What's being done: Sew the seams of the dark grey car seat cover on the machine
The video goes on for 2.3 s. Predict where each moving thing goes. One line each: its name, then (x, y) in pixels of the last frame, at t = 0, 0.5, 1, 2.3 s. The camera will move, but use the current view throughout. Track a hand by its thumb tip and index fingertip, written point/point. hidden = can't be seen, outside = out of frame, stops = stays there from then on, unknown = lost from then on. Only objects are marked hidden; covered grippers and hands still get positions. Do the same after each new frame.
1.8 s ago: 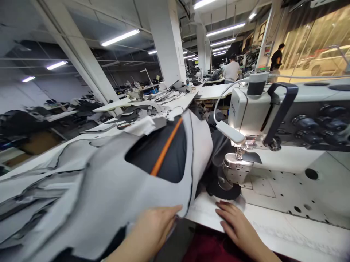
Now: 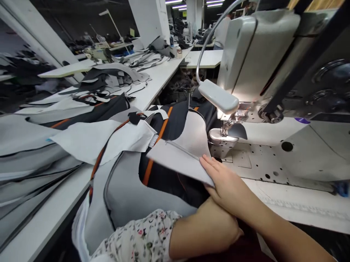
dark grey car seat cover with orange stripes: (159, 175) (169, 164) (176, 153) (174, 153)
left hand: (246, 233)/(238, 224) (229, 150)/(227, 149) (228, 151)/(232, 149) (229, 154)/(227, 143)
right hand: (205, 182)/(198, 159) (231, 197)/(223, 186) (242, 168)/(229, 164) (240, 157)/(231, 152)

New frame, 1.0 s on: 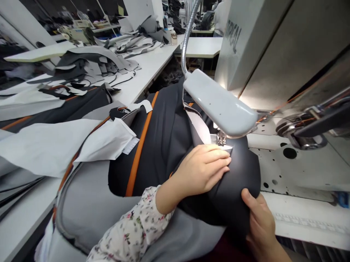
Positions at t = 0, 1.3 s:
left hand: (226, 170)/(231, 165) (228, 176)/(225, 156)
right hand: (242, 189)/(226, 179) (240, 174)/(229, 162)

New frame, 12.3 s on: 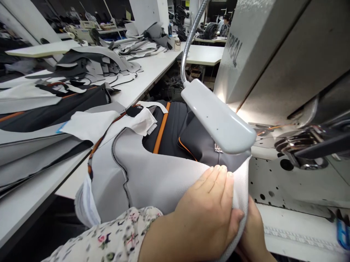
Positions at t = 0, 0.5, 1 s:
left hand: (241, 214)/(234, 178) (244, 197)/(238, 168) (243, 189)/(240, 164)

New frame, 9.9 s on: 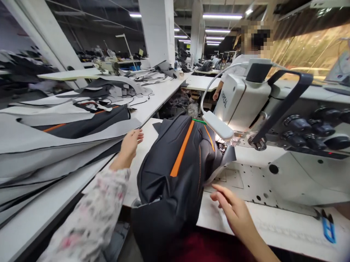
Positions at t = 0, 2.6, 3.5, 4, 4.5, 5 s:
dark grey car seat cover with orange stripes: (178, 173) (203, 170) (206, 171) (204, 180) (200, 181) (195, 182)
left hand: (149, 130)/(152, 136) (218, 202)/(224, 187) (215, 177)/(221, 171) (213, 163)/(222, 163) (208, 154)/(223, 160) (205, 162)/(220, 164)

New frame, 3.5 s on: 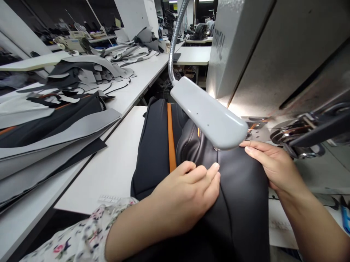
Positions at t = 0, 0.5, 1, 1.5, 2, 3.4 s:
dark grey car seat cover with orange stripes: (200, 171) (198, 183) (193, 183) (185, 190) (182, 182) (185, 189)
left hand: (209, 192)/(219, 177) (207, 168)/(220, 165) (200, 152)/(222, 159) (194, 168)/(217, 169) (176, 227)/(195, 223) (206, 185)/(215, 178)
right hand: (244, 147)/(240, 144) (242, 141)/(241, 138) (235, 135)/(234, 136) unknown

